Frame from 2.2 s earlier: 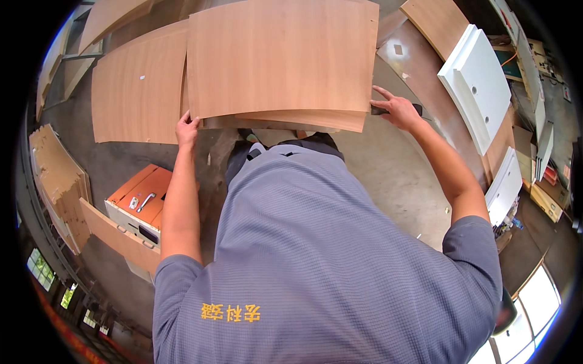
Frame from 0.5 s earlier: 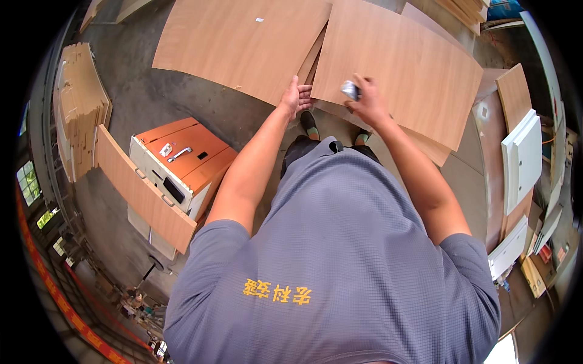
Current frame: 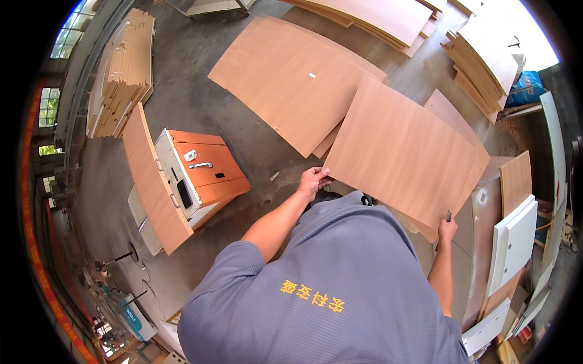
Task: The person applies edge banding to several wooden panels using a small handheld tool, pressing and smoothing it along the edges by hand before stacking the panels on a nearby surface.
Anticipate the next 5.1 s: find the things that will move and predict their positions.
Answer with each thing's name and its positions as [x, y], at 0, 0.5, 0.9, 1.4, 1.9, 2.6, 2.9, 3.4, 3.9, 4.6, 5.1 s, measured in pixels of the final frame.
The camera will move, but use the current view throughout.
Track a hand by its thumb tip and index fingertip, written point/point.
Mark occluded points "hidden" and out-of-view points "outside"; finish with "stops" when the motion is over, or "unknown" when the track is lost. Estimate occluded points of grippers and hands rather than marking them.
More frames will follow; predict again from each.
small metal scraper blade: [448, 219] [422, 205] [366, 159] [399, 227] [433, 242] [438, 216] [424, 212] [408, 240] [402, 235] [462, 150] [436, 115]
long rectangular wooden panel: [406, 153] [352, 130] [298, 81] [313, 86] [320, 76] stops
square wooden panel with sticker: [451, 118] [451, 118] [451, 118] [451, 118] [489, 170] [476, 162] [468, 172] [419, 162] [426, 161] [420, 149] [427, 137]
left hand: [329, 163]/[329, 164] [285, 137]/[284, 141] [269, 104]/[242, 102] [346, 149]/[365, 137] [369, 177]/[377, 156] [368, 159]/[363, 159] [353, 149]/[349, 150] [322, 161]/[320, 167] [323, 169]/[322, 169] [315, 177]/[315, 175] [318, 182]/[318, 180]
right hand: [444, 213]/[448, 210] [418, 202]/[417, 203] [368, 173]/[362, 158] [393, 222]/[408, 211] [429, 230]/[439, 234] [437, 211]/[438, 205] [424, 208]/[428, 201] [410, 234]/[422, 234] [402, 231]/[414, 231] [462, 150]/[466, 146] [438, 118]/[432, 107]

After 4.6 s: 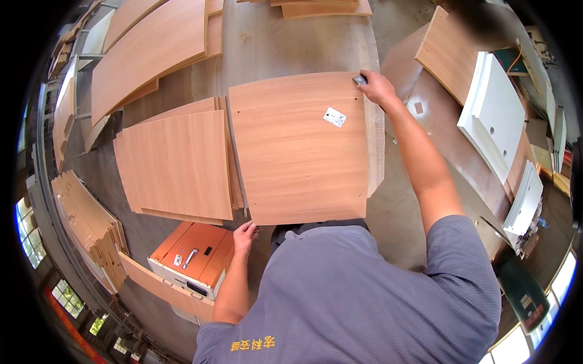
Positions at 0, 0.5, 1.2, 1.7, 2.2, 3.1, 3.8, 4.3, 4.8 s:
small metal scraper blade: [362, 81] [301, 78] [269, 191] [258, 122] [269, 141] [266, 188] [379, 251] [416, 236] [378, 205]
long rectangular wooden panel: [175, 165] [175, 165] [165, 171] stops
square wooden panel with sticker: [299, 147] [302, 145] [283, 153] [281, 149] [287, 150] [280, 170] [306, 142] [301, 157] [306, 173]
left hand: [254, 222]/[255, 218] [260, 223]/[260, 220] [228, 151]/[226, 137] [264, 210]/[262, 206] [269, 219]/[270, 213] [263, 222]/[269, 210] [263, 110]/[236, 96] [356, 183]/[354, 159] [257, 218]/[244, 209]
right hand: [361, 84]/[364, 72] [305, 80]/[291, 74] [275, 196]/[269, 171] [256, 118]/[256, 106] [266, 142]/[264, 125] [265, 189]/[264, 170] [372, 257]/[383, 239] [411, 241]/[418, 226] [377, 211]/[366, 201]

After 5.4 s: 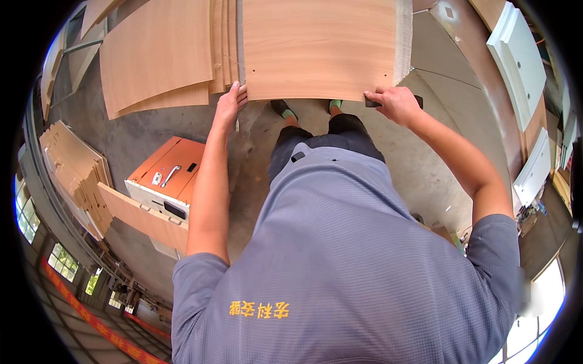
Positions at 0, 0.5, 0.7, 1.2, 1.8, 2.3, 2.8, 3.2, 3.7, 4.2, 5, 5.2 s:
small metal scraper blade: [383, 102] [281, 97] [270, 91] [401, 106] [400, 131] [389, 140] [386, 123] [383, 97] outside outside [293, 107] [277, 103]
square wooden panel with sticker: [319, 36] [311, 40] [311, 40] [323, 25] [265, 19] [237, 45] [313, 37] [310, 27] [309, 25] [308, 15] [293, 24] [297, 22]
left hand: [235, 79]/[247, 83] [226, 79]/[242, 78] [234, 72]/[245, 69] [278, 82]/[258, 69] [235, 60]/[273, 56] [189, 72]/[183, 57] [264, 56]/[239, 33] [277, 71]/[235, 53] [280, 80]/[234, 58] [287, 78]/[241, 57] [272, 102]/[259, 76] [271, 118]/[268, 103]
right hand: [380, 107]/[368, 93] [283, 99]/[273, 89] [278, 93]/[271, 76] [399, 101]/[395, 96] [408, 156]/[382, 101] [386, 126]/[392, 114] [381, 120]/[398, 113] [380, 96]/[393, 86] outside outside [301, 118]/[295, 87] [284, 115]/[281, 84]

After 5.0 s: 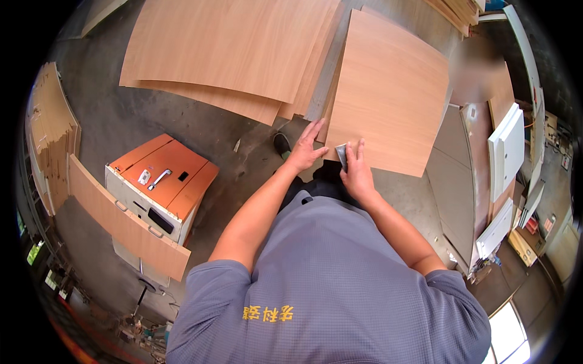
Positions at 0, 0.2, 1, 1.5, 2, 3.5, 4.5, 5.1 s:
small metal scraper blade: [343, 157] [330, 149] [376, 38] [336, 153] [431, 179] [422, 168] [401, 160] [425, 114]
square wooden panel with sticker: [387, 93] [391, 93] [384, 102] [390, 103] [387, 105] [391, 99] [226, 42] [239, 54]
square wooden panel with sticker: hidden hidden hidden hidden hidden hidden [385, 89] [395, 96]
left hand: [325, 145]/[323, 117] [315, 159]/[314, 143] [326, 157]/[324, 163] [323, 146]/[328, 145] [312, 148]/[307, 142] [320, 137]/[313, 148] [239, 94]/[217, 77] [317, 142]/[310, 113]
right hand: [347, 169]/[351, 140] [333, 161]/[340, 132] [354, 29]/[359, 30] [346, 158]/[343, 136] [438, 184]/[427, 166] [420, 168]/[421, 157] [392, 157]/[404, 150] [422, 117]/[427, 113]

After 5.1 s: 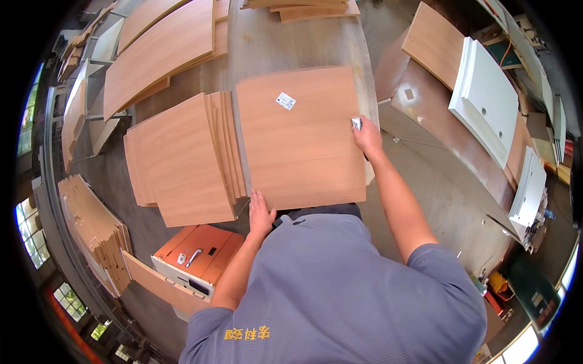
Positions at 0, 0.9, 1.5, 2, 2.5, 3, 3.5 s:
small metal scraper blade: [358, 126] [252, 82] [274, 165] [267, 124] [262, 106] [277, 204] [389, 188]
left hand: [274, 203]/[258, 184] [262, 212]/[267, 207] [263, 201]/[272, 197] [266, 207]/[276, 202] [270, 226]/[279, 222] [268, 205]/[265, 194] [268, 219]/[251, 205]
right hand: [355, 132]/[360, 123] [262, 80]/[256, 78] [264, 158]/[270, 151] [254, 127]/[261, 128] [247, 105]/[254, 108] [283, 209]/[276, 193] [396, 191]/[384, 180]

